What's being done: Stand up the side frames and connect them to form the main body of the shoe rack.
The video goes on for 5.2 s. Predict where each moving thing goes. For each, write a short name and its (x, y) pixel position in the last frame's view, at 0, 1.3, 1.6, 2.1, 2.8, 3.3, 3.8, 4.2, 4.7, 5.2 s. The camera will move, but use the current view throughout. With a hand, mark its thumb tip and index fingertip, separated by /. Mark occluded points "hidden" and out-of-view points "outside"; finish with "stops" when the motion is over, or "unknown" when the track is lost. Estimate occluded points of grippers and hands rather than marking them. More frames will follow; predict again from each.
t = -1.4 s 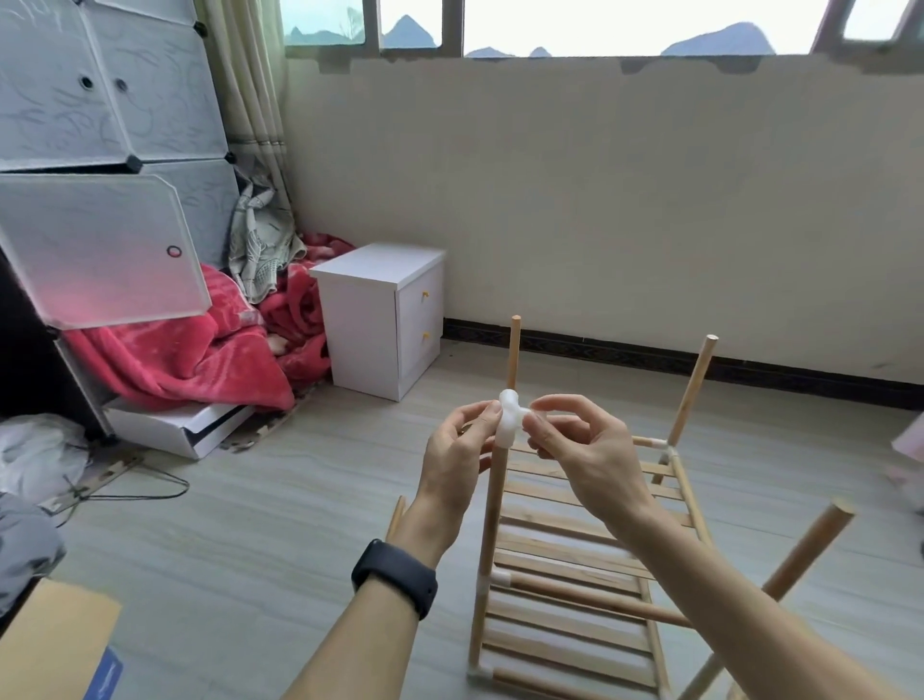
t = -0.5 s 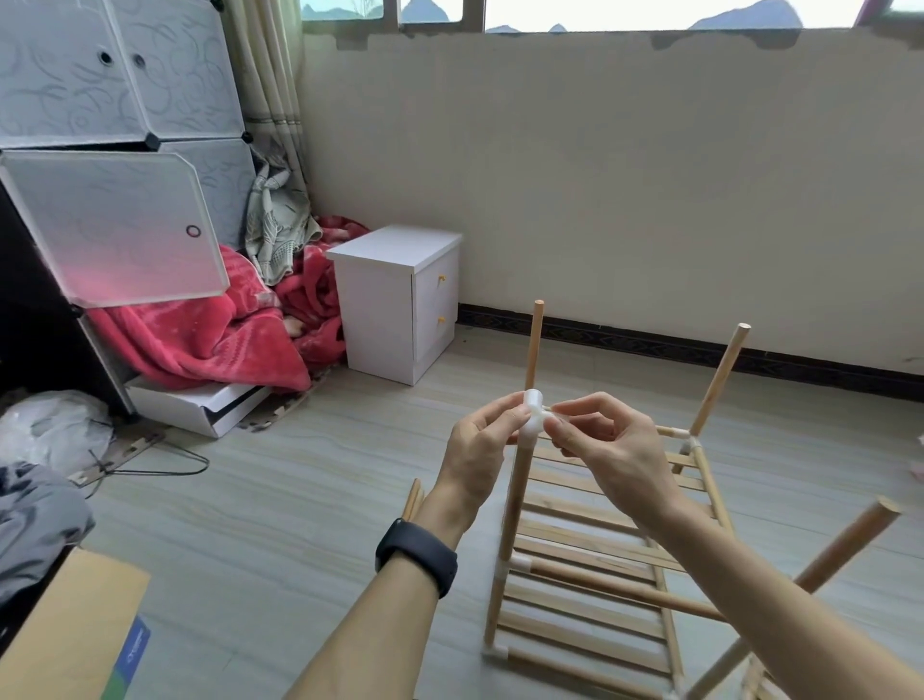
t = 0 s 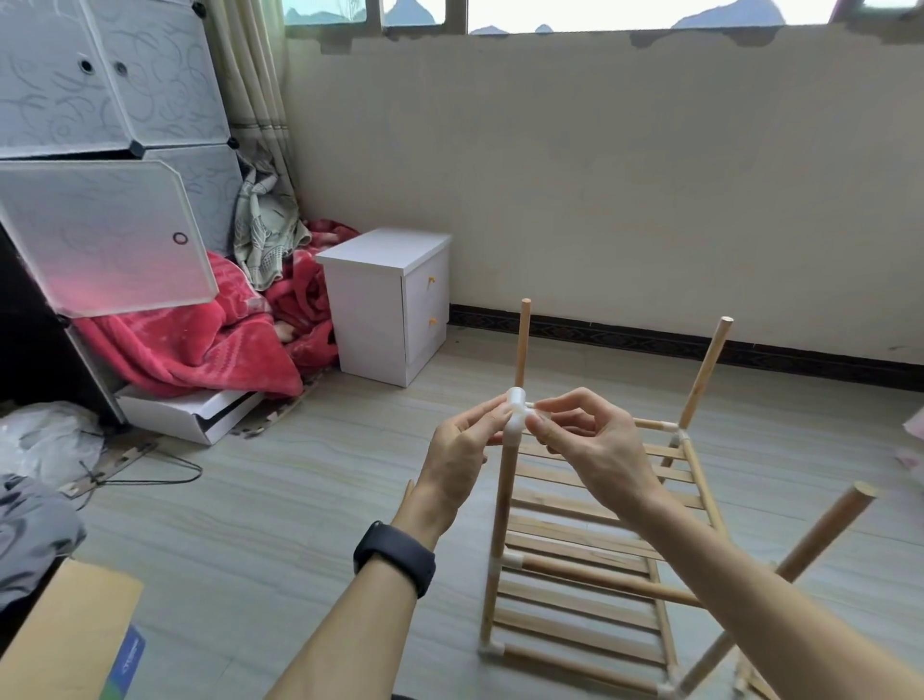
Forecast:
wooden slatted shoe rack frame: (595, 522) (595, 522) (595, 522) (595, 522) (595, 522) (595, 522) (595, 522) (595, 522) (595, 522) (627, 539)
white plastic corner connector: hidden outside outside (408, 657) (629, 505) (821, 422) (881, 453) (901, 465) (886, 468) (894, 468)
left hand: (511, 401)/(522, 397) outside outside (397, 659)/(401, 661) (622, 468)/(619, 469) (803, 426)/(789, 394) (861, 487)/(840, 447) (873, 471)/(871, 448) (842, 474)/(845, 447) (879, 487)/(915, 461)
right hand: (533, 423)/(535, 410) (530, 590)/(534, 562) (532, 593)/(537, 565) (530, 593)/(538, 565) (623, 497)/(603, 474) (807, 446)/(819, 396) (877, 473)/(882, 429) (876, 489)/(880, 444) (867, 494)/(872, 462) (824, 511)/(814, 513)

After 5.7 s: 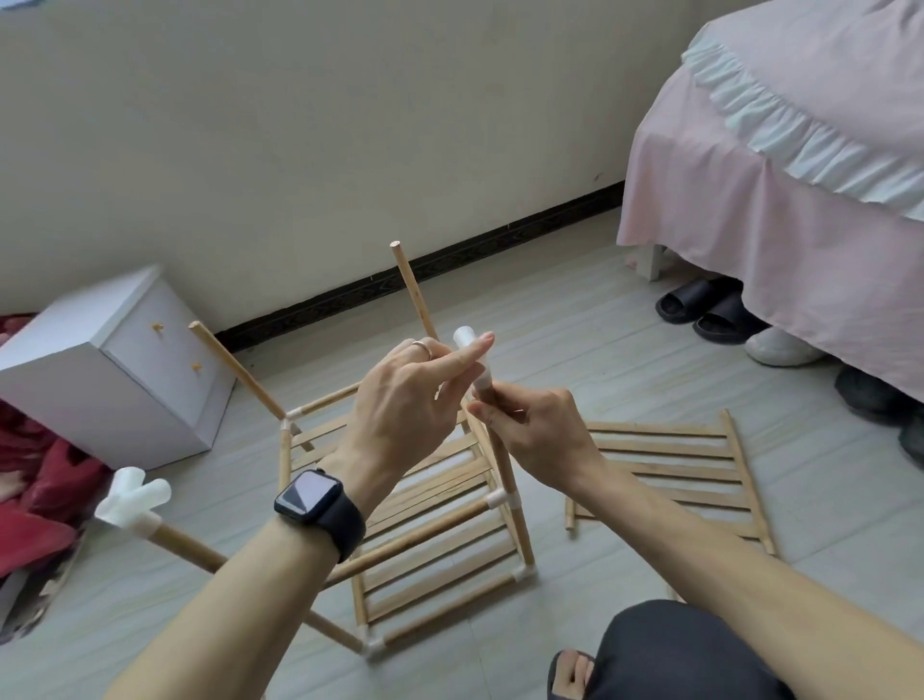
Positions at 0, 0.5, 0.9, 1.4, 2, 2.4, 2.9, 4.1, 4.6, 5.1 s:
wooden slatted shoe rack frame: (411, 498) (394, 492) (384, 487) (379, 493) (346, 487) (355, 475) (339, 500) (374, 469) stops
white plastic corner connector: (131, 501) (149, 491) (160, 484) (185, 474) (360, 244) stops
white plastic corner connector: (469, 351) (466, 349) (488, 346) (497, 326) (240, 287) stops
white plastic corner connector: hidden hidden hidden hidden hidden hidden hidden outside outside (120, 551)
left hand: (472, 372)/(485, 335) (252, 390)/(251, 344) (130, 477)/(183, 472) (145, 473)/(172, 485) (238, 425)/(238, 414) (175, 492)/(195, 501) (183, 419)/(134, 395) outside outside (78, 552)/(123, 539)
right hand: (474, 400)/(478, 411) (464, 368)/(462, 360) (457, 341)/(457, 400) (466, 324)/(459, 366) (386, 433)/(379, 436) (445, 388)/(453, 394) (390, 453)/(396, 508) (311, 599)/(312, 536) (328, 565)/(310, 533) (282, 511)/(286, 489)

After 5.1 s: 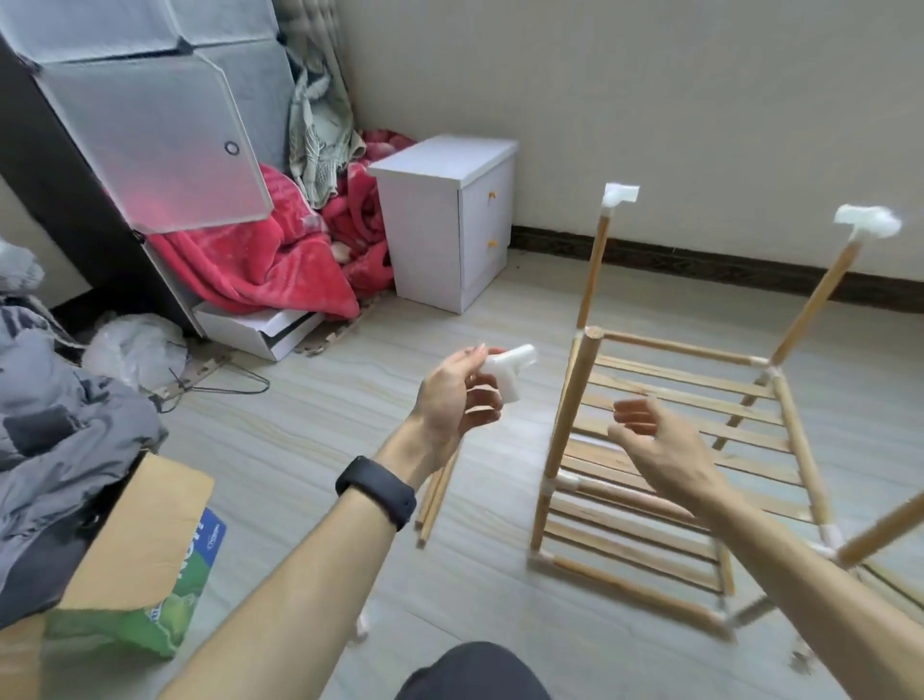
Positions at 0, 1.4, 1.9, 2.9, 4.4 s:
white plastic corner connector: (507, 368) (607, 301) (616, 319) (606, 322) (606, 322)
white plastic corner connector: (360, 628) (360, 628) (360, 628) (360, 628) (611, 453)
left hand: (483, 347)/(508, 360) (585, 279)/(591, 268) (598, 298)/(608, 278) (422, 389)/(422, 371) (604, 434)/(604, 470)
right hand: (607, 426)/(610, 408) (596, 319)/(592, 315) (600, 340)/(617, 308) (574, 427)/(587, 386) (628, 450)/(616, 438)

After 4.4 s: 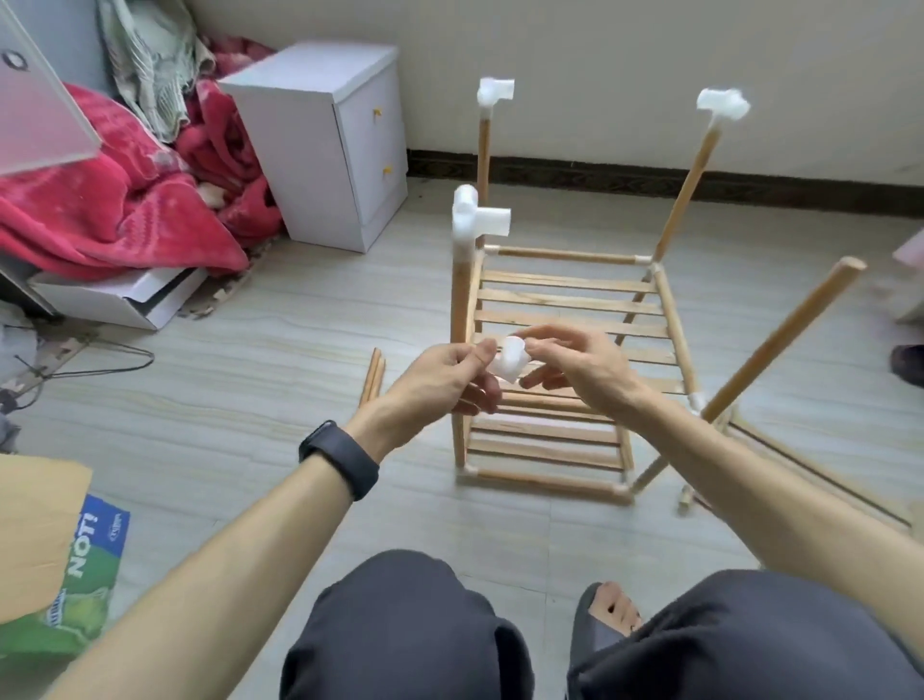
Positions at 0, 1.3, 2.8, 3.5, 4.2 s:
white plastic corner connector: (508, 358) outside outside (884, 242) (865, 240)
left hand: (495, 339)/(500, 374) (814, 221)/(794, 236) (857, 244)/(859, 216) (752, 244)/(775, 184) (469, 337)/(471, 336)
right hand: (520, 350)/(509, 341) (893, 231)/(853, 253) (844, 256)/(855, 256) (830, 265)/(859, 275) (636, 398)/(654, 381)

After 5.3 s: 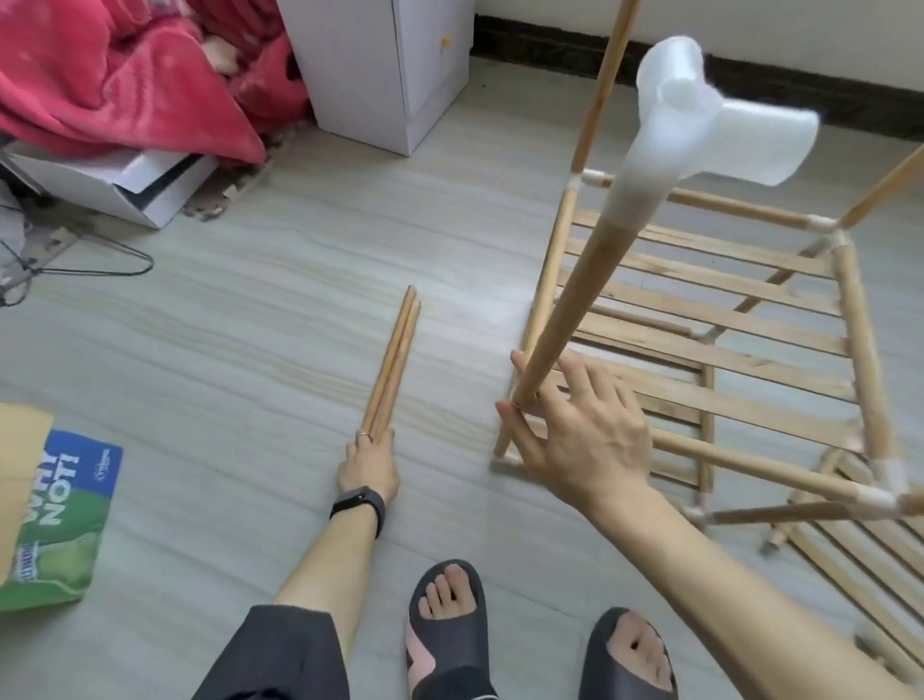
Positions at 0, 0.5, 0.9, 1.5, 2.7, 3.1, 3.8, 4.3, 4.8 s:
wooden slatted shoe rack frame: (700, 339) (700, 339) (700, 339) (700, 339) (700, 339) (700, 339) (711, 373) (716, 383) (719, 377)
white plastic corner connector: (700, 127) (700, 127) (700, 127) (765, 141) hidden hidden hidden hidden hidden
short wooden rod: (399, 368) (401, 405) (450, 29) hidden hidden outside hidden outside outside
left hand: (382, 453)/(391, 432) (398, 465)/(396, 465) (316, 209)/(361, 193) (696, 7)/(706, 53) outside outside outside outside outside
right hand: (511, 397)/(530, 362) (503, 425)/(521, 358) (741, 242)/(704, 259) outside outside outside outside outside outside

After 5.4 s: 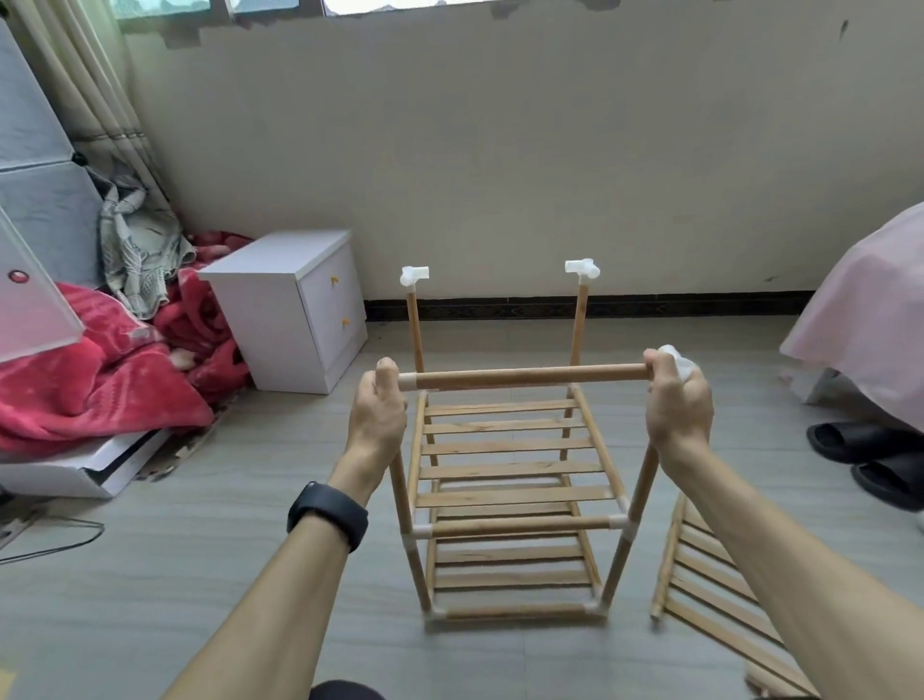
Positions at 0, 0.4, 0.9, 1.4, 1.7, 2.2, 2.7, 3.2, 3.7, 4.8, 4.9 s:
wooden slatted shoe rack frame: (513, 476) (530, 483) (523, 469) (546, 448) (542, 474) (538, 463) (518, 455) stops
white plastic corner connector: (583, 268) (583, 268) (583, 268) (583, 268) (583, 268) (407, 353) (411, 372) (399, 374) stops
white plastic corner connector: (413, 276) (413, 276) (413, 276) (443, 361) (555, 404) (676, 393) (663, 358) (639, 361) stops
white plastic corner connector: (403, 381) (496, 402) (564, 401) (584, 259) stops
white plastic corner connector: (676, 362) (413, 270) stops
short wooden rod: (527, 377) (600, 364) (500, 261) stops
short wooden rod: (343, 552) (343, 552) (343, 552) (343, 552) (343, 552) (343, 552) (343, 552) (343, 552) (299, 512) (253, 337) (353, 320)
left hand: (389, 353)/(404, 379) (474, 379)/(516, 424) (397, 333)/(373, 292) (446, 369)/(449, 342) (539, 427)/(551, 384) (406, 332)/(403, 342) (407, 351)/(414, 374) (348, 517)/(330, 505) (322, 614)/(321, 592) (297, 381)/(304, 368) (329, 349)/(337, 339)
right hand: (659, 346)/(652, 380) (541, 352)/(624, 351) (554, 414)/(566, 391) (689, 352)/(696, 351) (625, 373)/(645, 370) (674, 389)/(660, 437) (673, 350)/(655, 387) (491, 511)/(518, 497) (409, 528)/(432, 484) (422, 377)/(436, 384) (443, 317)/(434, 336)

